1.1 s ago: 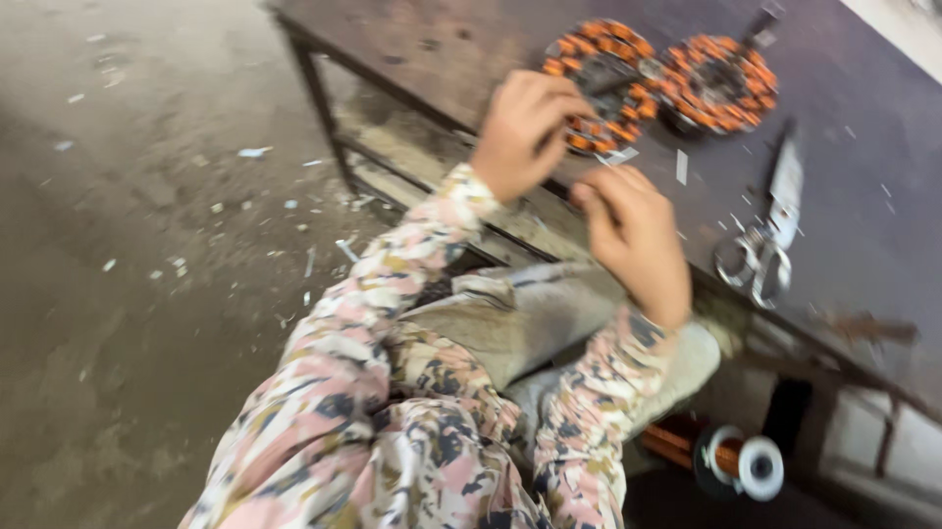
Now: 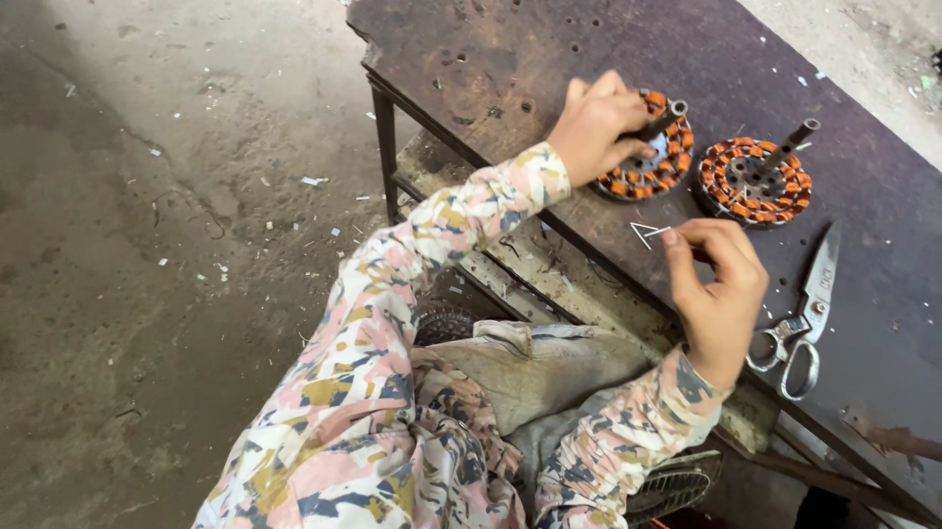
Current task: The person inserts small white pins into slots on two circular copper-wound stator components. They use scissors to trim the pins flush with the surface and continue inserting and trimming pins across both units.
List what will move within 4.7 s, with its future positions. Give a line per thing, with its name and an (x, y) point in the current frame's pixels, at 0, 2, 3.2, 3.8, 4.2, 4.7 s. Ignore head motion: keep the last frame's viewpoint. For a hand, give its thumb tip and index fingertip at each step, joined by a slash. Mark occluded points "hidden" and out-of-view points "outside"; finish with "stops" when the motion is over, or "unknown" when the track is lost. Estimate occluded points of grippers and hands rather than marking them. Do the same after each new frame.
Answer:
copper-wound stator with shaft: (642, 145) (648, 99) stops
left hand: (653, 157)/(645, 132) (627, 68)/(607, 74) (586, 116)/(582, 126) stops
right hand: (672, 234)/(678, 237) (700, 201)/(663, 188) (682, 193)/(646, 190) (675, 192)/(640, 192) stops

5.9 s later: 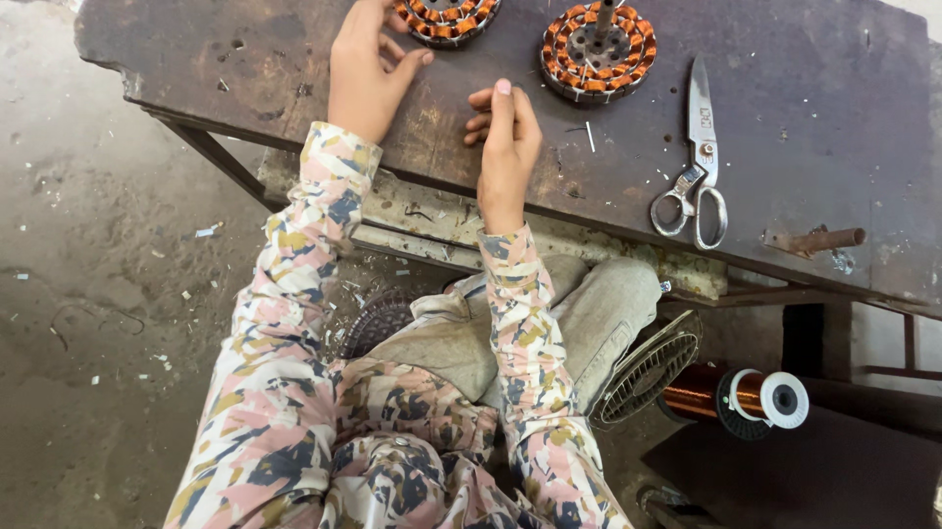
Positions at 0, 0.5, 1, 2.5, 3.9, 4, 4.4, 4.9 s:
left hand: (424, 58)/(401, 8) (416, 39)/(412, 37) (427, 53)/(430, 58) (423, 68)/(427, 78) (415, 62)/(414, 67) (428, 75)/(425, 78) (430, 70)/(425, 79) (435, 75)/(429, 87)

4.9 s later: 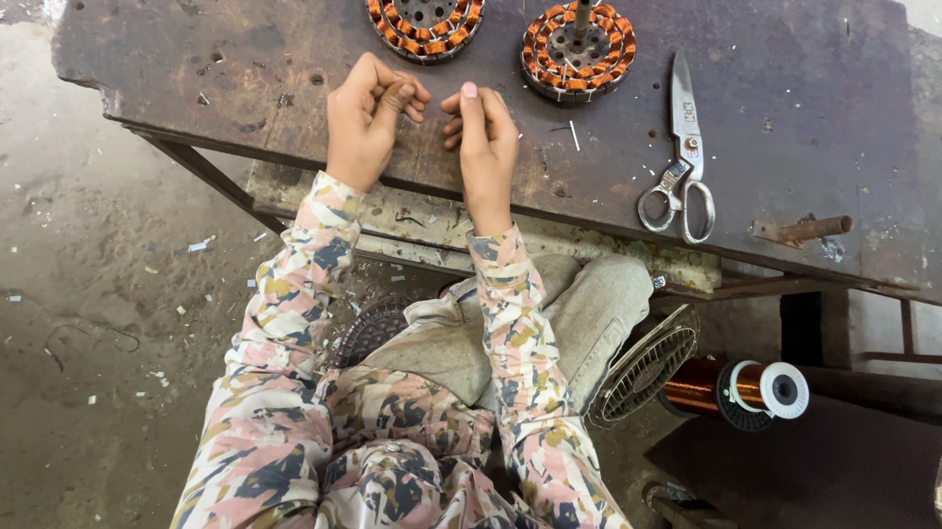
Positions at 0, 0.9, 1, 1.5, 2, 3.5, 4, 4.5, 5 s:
left hand: (409, 80)/(403, 92) (405, 90)/(399, 99) (406, 92)/(400, 100) (380, 80)/(380, 86) (377, 90)/(354, 42) (428, 62)/(421, 50) (420, 45)/(419, 41) (407, 37)/(412, 42) (377, 92)/(381, 80)

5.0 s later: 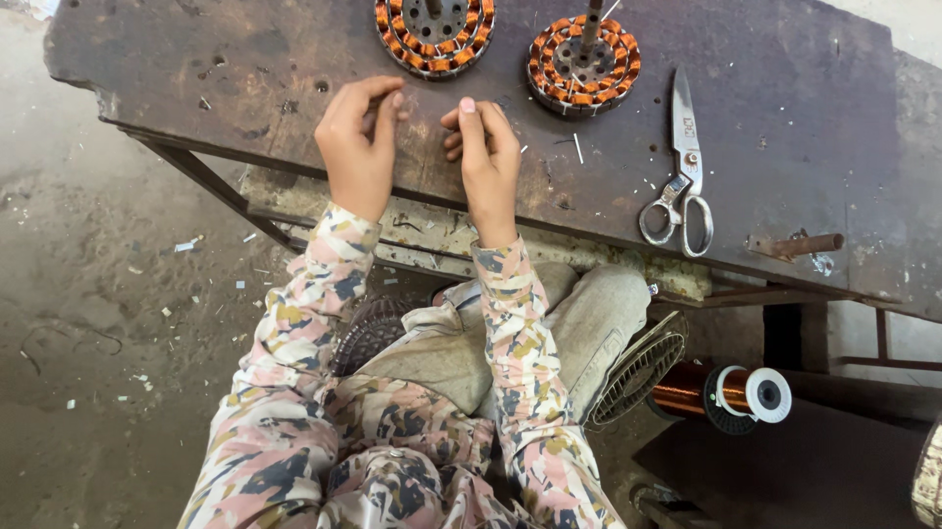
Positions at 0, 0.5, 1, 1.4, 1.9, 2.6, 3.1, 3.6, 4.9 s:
copper-wound stator with shaft: (434, 23) (434, 23) (434, 23) (434, 23) (434, 23) (451, 42) (456, 73) (474, 122) (474, 122)
left hand: (390, 99)/(395, 87) (429, 148)/(434, 136) (436, 162)/(430, 152) (439, 135)/(488, 115) (436, 130)/(449, 120) (436, 147)/(452, 144) (457, 179)/(463, 185) (463, 190)/(469, 196) (492, 226)/(498, 231)
right hand: (467, 106)/(449, 125) (454, 105)/(435, 124) (433, 117)/(432, 143) (449, 131)/(448, 153) (465, 122)/(460, 148) (488, 103)/(472, 129) (503, 104)/(487, 133) (621, 113)/(579, 148) (519, 155)/(514, 187)

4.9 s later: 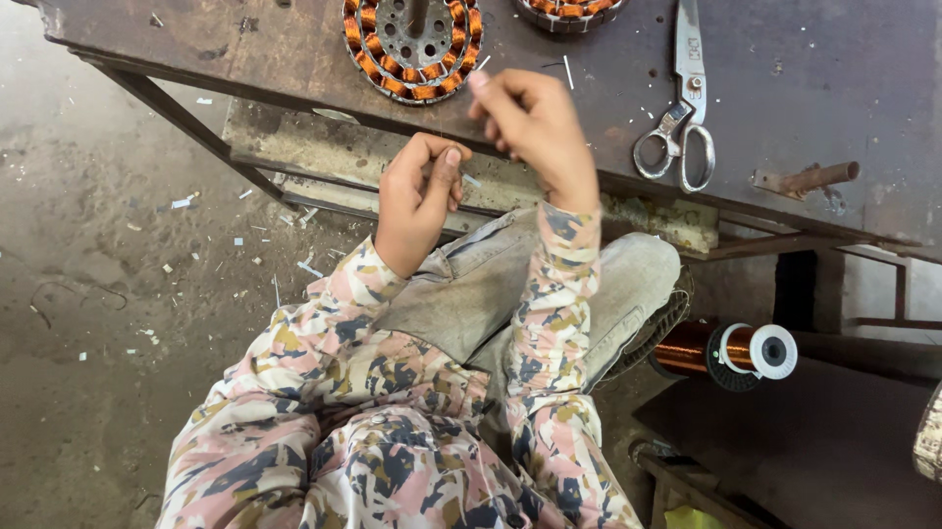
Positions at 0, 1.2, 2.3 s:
copper-wound stator with shaft: (414, 37) (384, 34) (382, 23)
left hand: (454, 152)/(463, 160) (411, 143)/(419, 59) (397, 73)/(371, 16)
right hand: (482, 70)/(480, 110) (516, 120)/(511, 115) (462, 137)/(470, 168)

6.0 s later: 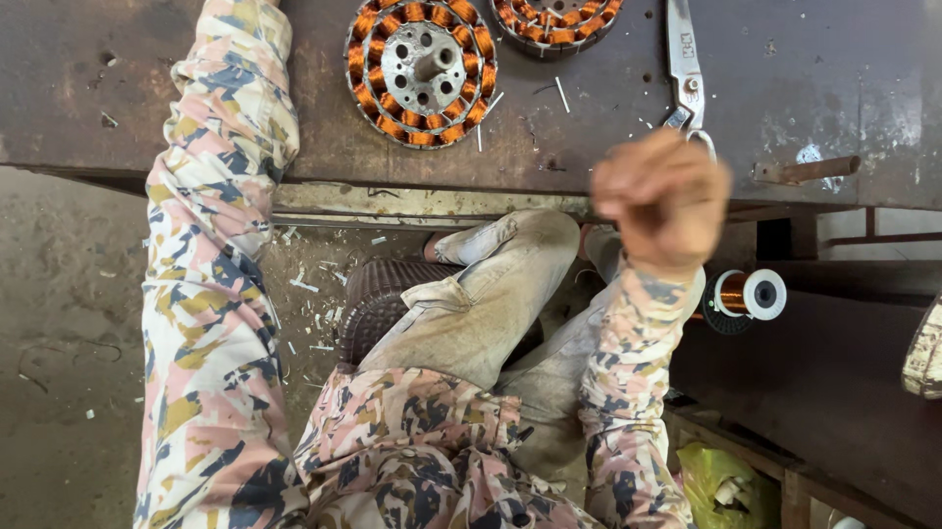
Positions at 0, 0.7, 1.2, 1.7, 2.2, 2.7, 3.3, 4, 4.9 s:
small white pin: (493, 103) (493, 103) (493, 103) (493, 103) (493, 103) (496, 62) (516, 29) (541, 38) (560, 50)
right hand: (672, 187)/(640, 197) (516, 131)/(534, 126) (532, 134)/(545, 123) (537, 144)/(555, 109) (545, 115)/(564, 84) (556, 105)/(567, 87) (555, 75)/(563, 66) (585, 68)/(588, 69) (602, 74)/(608, 66)

